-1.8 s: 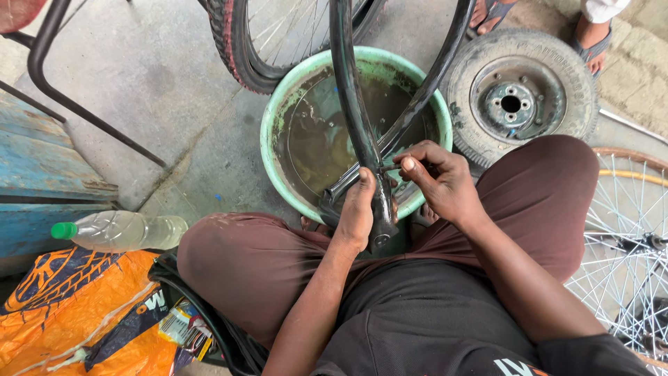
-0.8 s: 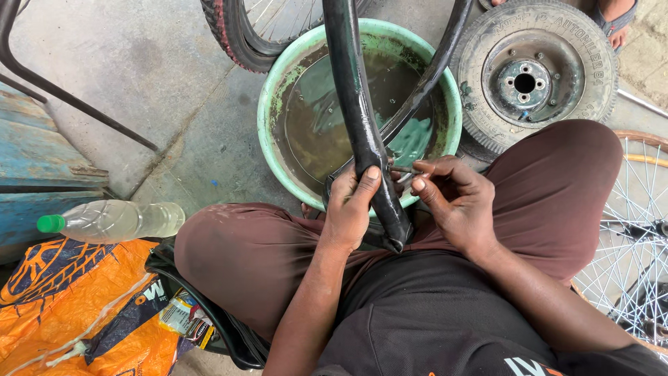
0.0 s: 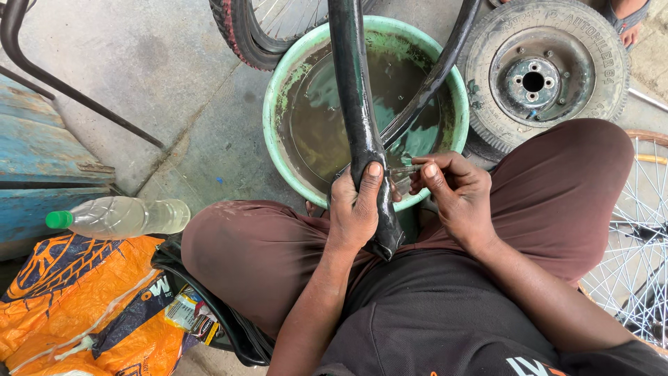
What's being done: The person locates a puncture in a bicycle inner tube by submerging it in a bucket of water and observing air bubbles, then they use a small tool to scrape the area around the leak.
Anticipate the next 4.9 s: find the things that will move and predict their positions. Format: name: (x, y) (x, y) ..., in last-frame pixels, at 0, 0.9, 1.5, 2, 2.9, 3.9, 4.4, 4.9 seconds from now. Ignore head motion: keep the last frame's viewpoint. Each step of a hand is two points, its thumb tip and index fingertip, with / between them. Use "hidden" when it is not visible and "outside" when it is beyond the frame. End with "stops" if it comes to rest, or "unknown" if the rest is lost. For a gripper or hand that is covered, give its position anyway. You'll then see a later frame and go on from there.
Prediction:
black bicycle inner tube: (360, 123) (370, 129) (375, 130) (378, 130) (356, 121) (394, 102) stops
small metal valve stem: (404, 169) (399, 178) (401, 170) (401, 171) hidden (399, 156) (402, 153) hidden
left hand: (377, 165)/(388, 174) (382, 171)/(390, 182) (386, 172)/(394, 187) (383, 166)/(398, 182) (387, 171)/(373, 174) (406, 178)/(407, 170) (411, 175)/(411, 167) (405, 167)/(403, 166)
right hand: (426, 170)/(417, 162) (401, 183)/(406, 174) (410, 147)/(404, 175) (407, 150)/(408, 174) (380, 141)/(392, 150) (401, 129)/(398, 161) (400, 126)/(403, 158) (391, 124)/(406, 137)

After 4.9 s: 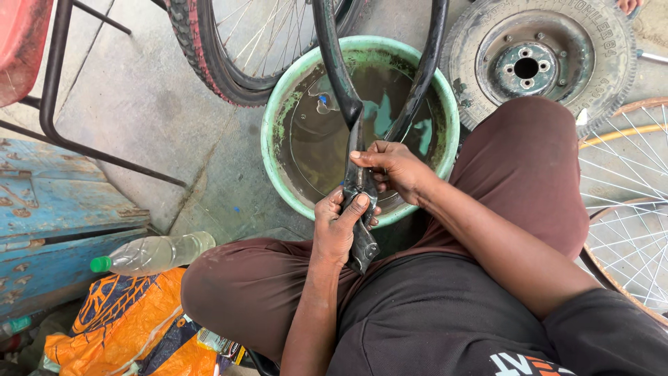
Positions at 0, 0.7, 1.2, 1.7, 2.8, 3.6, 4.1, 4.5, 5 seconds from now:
black bicycle inner tube: (355, 131) (358, 130) (359, 130) (358, 129) (364, 140) (363, 141) (361, 142) (355, 145) (352, 152)
left hand: (365, 195)/(368, 192) (364, 192)/(366, 192) (365, 194)/(368, 191) (367, 195)/(370, 192) (348, 187)/(367, 186) (353, 198)/(371, 207) (356, 196)/(371, 205) (369, 189)/(370, 200) (366, 188)/(374, 198)
right hand: (354, 153)/(372, 161) (354, 155)/(365, 154) (354, 156)/(363, 156) (355, 158)/(364, 155) (365, 186)/(368, 178) (382, 169)/(385, 165) (377, 164)/(379, 167) (382, 188)/(385, 178) (379, 198)/(379, 183)

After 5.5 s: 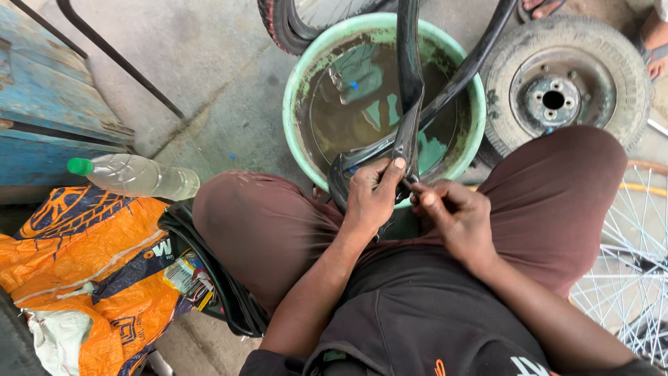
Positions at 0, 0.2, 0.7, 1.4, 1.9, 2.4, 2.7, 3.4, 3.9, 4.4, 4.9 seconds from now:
black bicycle inner tube: (410, 117) (406, 119) (413, 123) (413, 122) (413, 124) (414, 121) (412, 122) (423, 132) (429, 127) (419, 129) (409, 133)
small metal valve stem: (410, 186) (409, 183) (407, 189) (405, 189) (434, 183) (425, 182) (432, 190) hidden hidden (415, 195) (416, 195)
left hand: (401, 159)/(398, 181) (399, 157)/(396, 180) (399, 158)/(396, 184) (396, 158)/(396, 184) (421, 189)/(417, 189) (418, 188)/(405, 192) (424, 192)/(414, 195) (406, 194)/(404, 191) (428, 203)/(419, 196) (425, 209)/(417, 201) (419, 208)/(409, 202)
right hand: (421, 195)/(417, 189) (421, 188)/(420, 182) (415, 201)/(418, 174) (412, 202)/(411, 180) (459, 168)/(434, 172) (440, 185)/(429, 164) (468, 164)/(430, 162) (403, 183)/(406, 177) (411, 171)/(414, 178) (411, 167)/(407, 178) (411, 163)/(408, 176)

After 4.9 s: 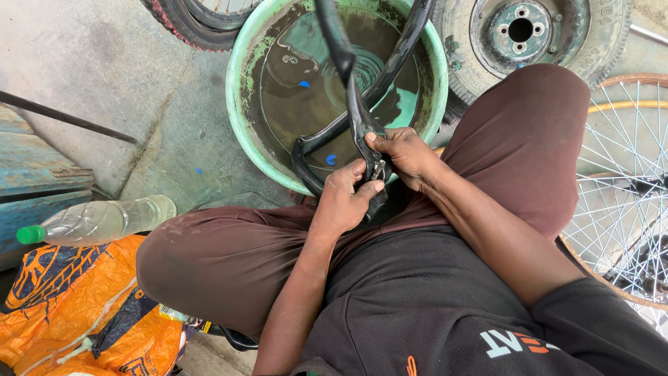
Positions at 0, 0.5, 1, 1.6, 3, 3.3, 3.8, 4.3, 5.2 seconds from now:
black bicycle inner tube: (357, 104) (374, 93) (371, 96) (382, 96) (377, 91) (380, 89) (375, 89) (373, 92) (370, 87)
small metal valve stem: (376, 170) (355, 153) (349, 151) (316, 116) hidden hidden hidden hidden hidden
left hand: (381, 183)/(370, 179) (355, 162)/(359, 156) (350, 161)/(344, 135) (306, 122)/(306, 92) (367, 138)/(358, 140) (355, 136)/(356, 144) (353, 138)/(351, 143) (355, 141)/(352, 135) (375, 142)/(365, 144)
right hand: (369, 135)/(369, 149) (383, 120)/(371, 134) (379, 123)/(369, 137) (389, 124)/(378, 132) (382, 131)/(377, 127) (381, 134)/(375, 132) (370, 148)/(369, 131) (369, 149)/(366, 130) (383, 143)/(384, 130)

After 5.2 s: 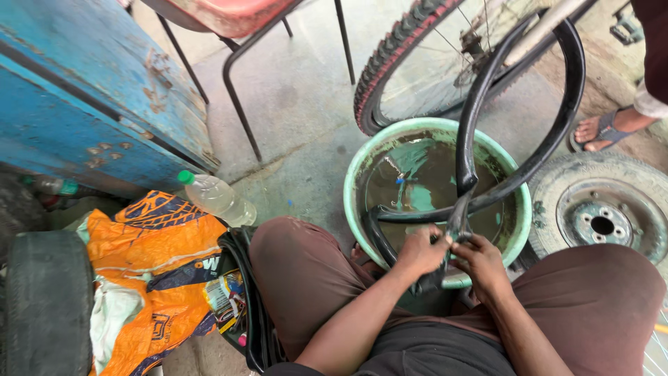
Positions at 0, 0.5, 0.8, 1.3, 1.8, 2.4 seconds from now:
black bicycle inner tube: (463, 196) (455, 198) (458, 200) (472, 201) (491, 196) (486, 194)
left hand: (451, 238)/(440, 237) (462, 261)/(452, 257) (469, 255)/(462, 253) (472, 254)/(465, 256) (502, 265)/(500, 260) (495, 257)/(481, 229)
right hand: (456, 243)/(459, 235) (461, 265)/(466, 254) (469, 260)/(472, 257) (480, 253)/(486, 255) (502, 247)/(511, 245) (503, 248)/(511, 248)

